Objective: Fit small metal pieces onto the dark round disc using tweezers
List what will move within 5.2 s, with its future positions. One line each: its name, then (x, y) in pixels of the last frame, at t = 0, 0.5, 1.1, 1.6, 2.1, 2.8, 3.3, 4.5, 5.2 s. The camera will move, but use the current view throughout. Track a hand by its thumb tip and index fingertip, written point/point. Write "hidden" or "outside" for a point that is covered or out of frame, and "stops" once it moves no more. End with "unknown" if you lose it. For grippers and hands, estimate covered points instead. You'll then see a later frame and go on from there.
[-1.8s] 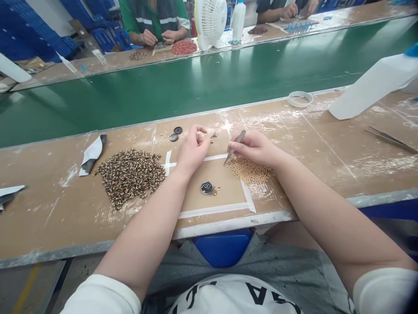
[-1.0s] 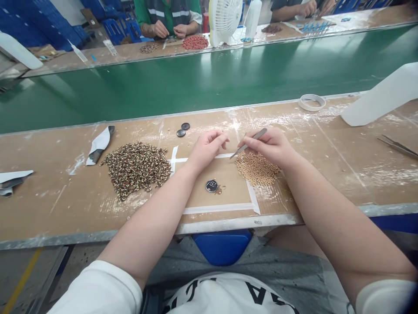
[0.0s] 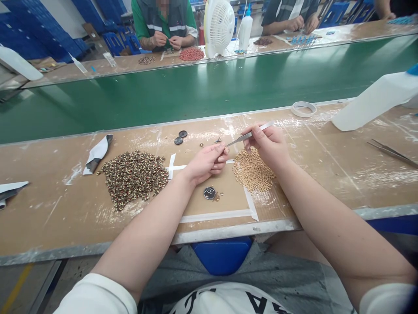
metal tweezers: (249, 135) (249, 135) (259, 137) (252, 144) (250, 145) (253, 135) (248, 138) (217, 176) (217, 181)
left hand: (228, 143)/(226, 155) (229, 142)/(227, 155) (226, 141)/(223, 152) (222, 138)/(220, 148) (222, 138)/(221, 147) (219, 134)/(222, 149) (202, 155)/(198, 157) (213, 153)/(216, 149) (223, 159)/(226, 154)
right hand: (254, 126)/(243, 135) (254, 125)/(243, 136) (259, 133)/(246, 137) (246, 147)/(237, 146) (244, 147)/(236, 146) (255, 128)/(243, 138) (253, 129)/(245, 138) (212, 170)/(214, 181) (211, 179)/(215, 188)

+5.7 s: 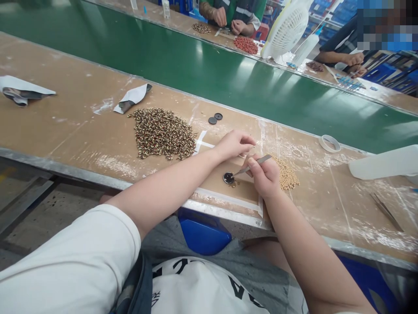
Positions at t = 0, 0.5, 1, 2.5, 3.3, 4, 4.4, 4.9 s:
metal tweezers: (251, 166) (289, 144) (291, 142) (253, 163) (251, 162) (285, 144) stops
left hand: (250, 149)/(256, 146) (254, 138)/(254, 134) (255, 140)/(258, 135) (255, 143)/(254, 137) (255, 144)/(253, 138) (257, 144)/(255, 138) stops
right hand: (251, 160)/(244, 170) (307, 137)/(289, 145) (303, 135)/(291, 143) (252, 159)/(244, 169) (251, 158)/(243, 169) (295, 137)/(280, 145) (298, 133)/(282, 143) (298, 134)/(281, 143)

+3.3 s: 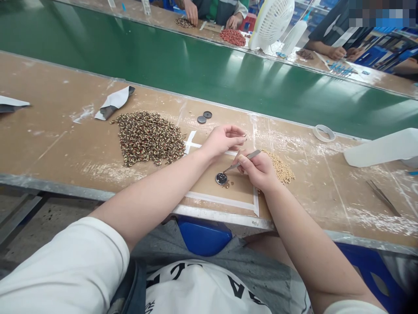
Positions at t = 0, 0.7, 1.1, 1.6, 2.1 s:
metal tweezers: (242, 161) (275, 140) stops
right hand: (241, 157)/(235, 169) (284, 132)/(271, 141) (288, 128)/(273, 138) (288, 128)/(272, 139) (284, 129)/(271, 140)

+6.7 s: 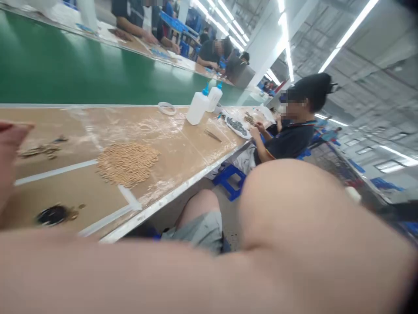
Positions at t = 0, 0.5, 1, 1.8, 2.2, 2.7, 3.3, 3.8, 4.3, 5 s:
metal tweezers: hidden hidden hidden (99, 132) (101, 144) (97, 145) (100, 134) (79, 173) (112, 123) (95, 131)
small dark and gold metal piece: hidden hidden hidden (67, 142) (70, 146) (74, 150) (78, 155) hidden hidden (66, 153)

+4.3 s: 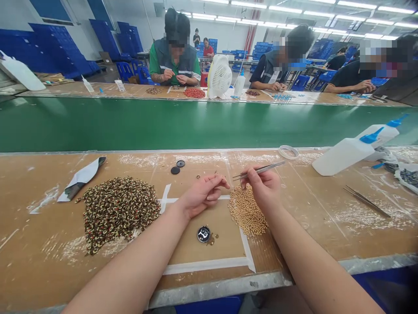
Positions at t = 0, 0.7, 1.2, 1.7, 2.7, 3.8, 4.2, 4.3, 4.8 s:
metal tweezers: (259, 171) (245, 174) (242, 174) (242, 174) (218, 208) (221, 221) (225, 214) (226, 216) (226, 220)
small dark and gold metal piece: hidden (224, 186) (227, 191) (228, 191) (223, 173) (225, 174) stops
left hand: (223, 177)/(224, 184) (226, 180)/(223, 189) (229, 189)/(226, 199) (230, 189)/(228, 198) (224, 172)/(221, 175) (226, 174)/(224, 174) stops
right hand: (248, 170)/(243, 175) (240, 171)/(235, 177) (239, 171)/(233, 180) (238, 171)/(234, 182) (207, 222)/(216, 228) (214, 241)/(219, 243) (216, 233)/(224, 235) (217, 236)/(225, 238) (218, 240)/(221, 241)

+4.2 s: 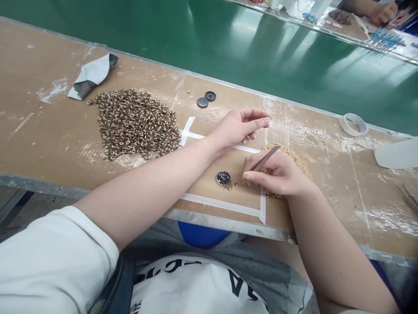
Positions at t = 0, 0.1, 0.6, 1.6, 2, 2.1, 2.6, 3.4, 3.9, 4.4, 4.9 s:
metal tweezers: (261, 163) (261, 165) (258, 170) (257, 170) (261, 154) (257, 155) (247, 158) (319, 120) (306, 122) stops
small dark and gold metal piece: (270, 118) (270, 117) (271, 119) (271, 120) (272, 120) (271, 120) (272, 121) (272, 127) stops
left hand: (272, 120)/(269, 119) (272, 120)/(270, 120) (273, 122)/(270, 121) (272, 123)/(271, 121) (272, 124)/(272, 122) (272, 125)/(272, 122) (271, 125)/(273, 122) (274, 130)/(274, 126) (274, 132)/(270, 129) stops
right hand: (245, 179)/(249, 184) (245, 182)/(250, 187) (244, 186)/(243, 188) (242, 186)/(244, 191) (241, 166)/(243, 173) (237, 166)/(240, 174) (229, 170)/(233, 177) (316, 110)/(298, 126) (308, 111)/(290, 126) stops

